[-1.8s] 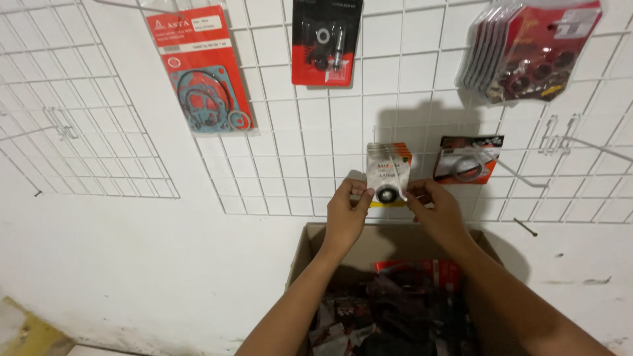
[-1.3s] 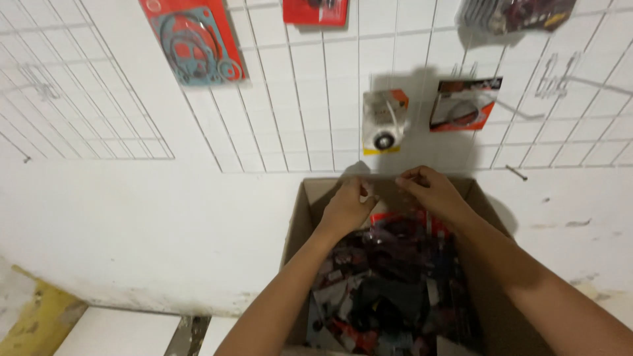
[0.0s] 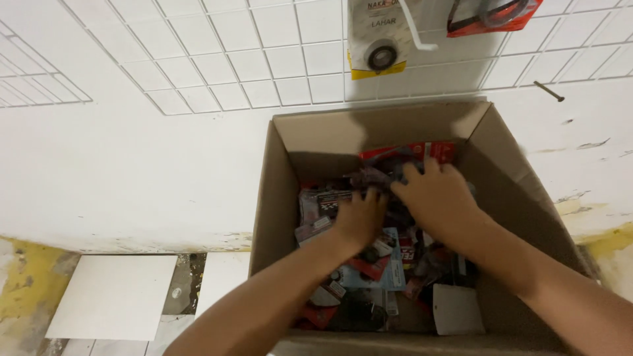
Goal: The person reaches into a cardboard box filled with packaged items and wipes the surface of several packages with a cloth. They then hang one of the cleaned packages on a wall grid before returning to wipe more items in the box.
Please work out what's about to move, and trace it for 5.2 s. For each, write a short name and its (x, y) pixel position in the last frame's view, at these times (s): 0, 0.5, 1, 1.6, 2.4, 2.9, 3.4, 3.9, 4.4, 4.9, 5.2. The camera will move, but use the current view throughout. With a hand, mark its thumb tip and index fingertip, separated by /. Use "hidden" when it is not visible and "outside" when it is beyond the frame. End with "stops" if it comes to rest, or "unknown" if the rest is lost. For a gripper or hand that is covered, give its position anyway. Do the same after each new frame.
clear parts package with red header: hidden hidden hidden (372, 193) (372, 193) (387, 184) (383, 171) (376, 188) (369, 192) (354, 184) (360, 193)
grey cloth with black trim and yellow patch: (420, 178) (422, 186) (414, 187) (413, 184) (410, 181) (459, 208) (443, 156) (392, 154) (446, 185) (384, 190) (392, 160)
left hand: (369, 226)/(376, 201) (336, 222)/(326, 207) (341, 217)/(336, 205) (367, 205)/(359, 214) (348, 228)/(343, 216) (367, 215)/(376, 210) (368, 151)/(366, 143) (346, 131)/(389, 161) (347, 151)/(374, 169) (376, 155)/(352, 166) (329, 137)/(359, 151)
right hand: (425, 202)/(402, 182) (425, 218)/(403, 194) (420, 216)/(399, 196) (427, 220)/(408, 196) (419, 216)/(397, 193) (393, 154)/(401, 158) (422, 115)/(431, 116) (402, 179)/(381, 148) (418, 139)/(416, 140) (385, 160)/(388, 140) (388, 170)/(383, 119)

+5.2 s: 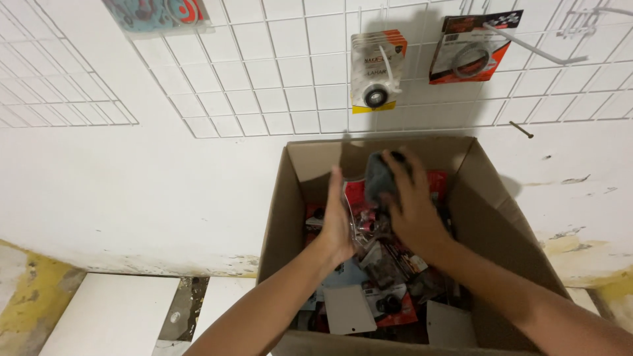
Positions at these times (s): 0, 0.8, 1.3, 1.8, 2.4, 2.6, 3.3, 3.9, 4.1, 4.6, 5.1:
clear parts package with red header: (360, 213) (378, 208) (382, 201) (368, 213) (373, 198) (367, 188) (370, 189) (369, 199) (371, 207) (378, 214) (380, 205)
grey cloth with black trim and yellow patch: (383, 178) (392, 172) (398, 166) (377, 195) (389, 172) (393, 174) (402, 169) (373, 200) (379, 193) (388, 185) (397, 171)
left hand: (336, 161)/(361, 178) (348, 166)/(376, 183) (356, 152)/(392, 173) (364, 160)/(394, 179) (352, 149)/(389, 169) (334, 151)/(372, 160) (339, 148)/(379, 159) (360, 157)/(393, 180) (363, 153)/(396, 180) (369, 160)/(398, 180) (360, 165)/(388, 181)
right hand: (384, 193)/(380, 150) (412, 177)/(389, 175) (409, 175)/(397, 177) (374, 213)/(380, 215) (390, 179)/(397, 185) (419, 182)/(392, 183) (426, 180)/(404, 179) (388, 209)/(371, 210) (386, 209)/(372, 207) (383, 205)/(384, 207) (402, 186)/(393, 186)

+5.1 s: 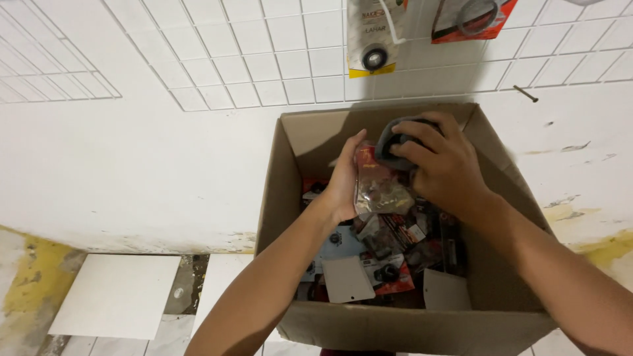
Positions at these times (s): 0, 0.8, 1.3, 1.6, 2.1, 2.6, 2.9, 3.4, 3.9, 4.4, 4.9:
clear parts package with red header: (380, 181) (386, 179) (392, 179) (383, 190) (381, 189) (382, 190) (381, 165) (369, 185) (376, 192) (367, 202) (358, 153)
grey cloth with black trim and yellow patch: (401, 142) (409, 135) (419, 134) (402, 149) (398, 152) (393, 155) (379, 180) (386, 162) (398, 146) (384, 165) (389, 178)
left hand: (360, 139)/(388, 156) (363, 133)/(399, 153) (364, 129)/(389, 143) (371, 139)/(397, 145) (366, 136)/(396, 146) (370, 136)/(398, 155) (365, 129)/(391, 154) (366, 133)/(390, 150) (369, 142)/(395, 164) (371, 132)/(394, 159) (325, 111)/(383, 125)
right hand: (404, 159)/(394, 160) (431, 148)/(404, 147) (435, 146)/(411, 142) (409, 170)/(387, 168) (409, 167)/(390, 170) (412, 171)/(392, 168) (399, 188)/(373, 189) (397, 180)/(383, 179) (389, 185)/(388, 188) (383, 203)/(380, 203) (373, 221)/(381, 216)

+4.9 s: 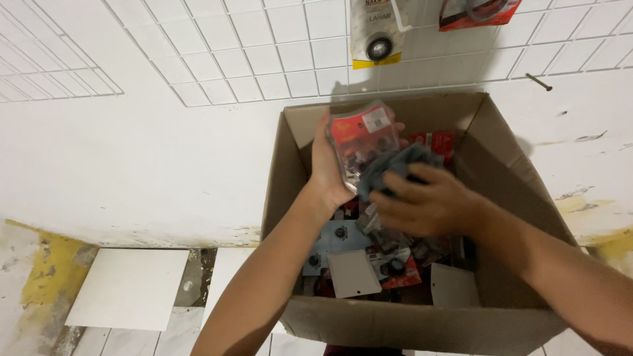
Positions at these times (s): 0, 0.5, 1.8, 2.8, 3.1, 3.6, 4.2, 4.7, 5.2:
clear parts package with red header: (363, 144) (361, 144) (376, 155) (393, 176) (388, 175) (392, 172) (376, 192) (379, 194) (378, 188)
grey cloth with black trim and yellow patch: (396, 170) (408, 159) (412, 152) (414, 132) (410, 135) (417, 130) (389, 153) (395, 152) (397, 147)
left hand: (329, 101)/(389, 115) (325, 102)/(383, 113) (349, 104)/(395, 127) (368, 131)/(384, 137) (369, 127)/(383, 152) (369, 124)/(398, 139) (374, 132)/(403, 146) (375, 130)/(404, 148) (376, 126)/(406, 148)
right hand: (379, 214)/(387, 209) (397, 195)/(397, 191) (431, 153)/(419, 161) (427, 144)/(408, 148) (420, 144)/(407, 150) (430, 139)/(406, 139) (407, 164)/(381, 167) (401, 168)/(383, 170) (405, 162)/(390, 165)

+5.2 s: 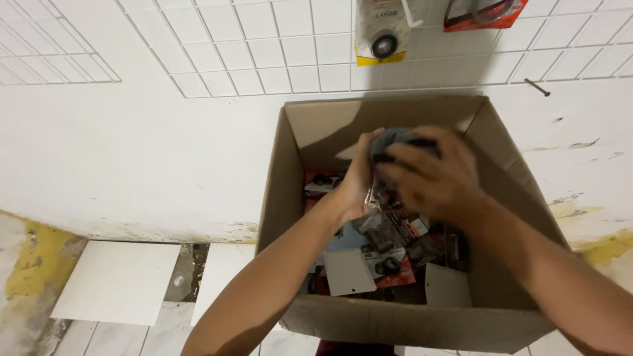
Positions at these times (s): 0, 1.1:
clear parts package with red header: (378, 190) (355, 148)
grey cloth with black trim and yellow patch: (398, 148) (389, 168)
left hand: (376, 127)/(406, 149) (320, 120)/(370, 120)
right hand: (406, 164)/(390, 167) (398, 172)/(388, 179)

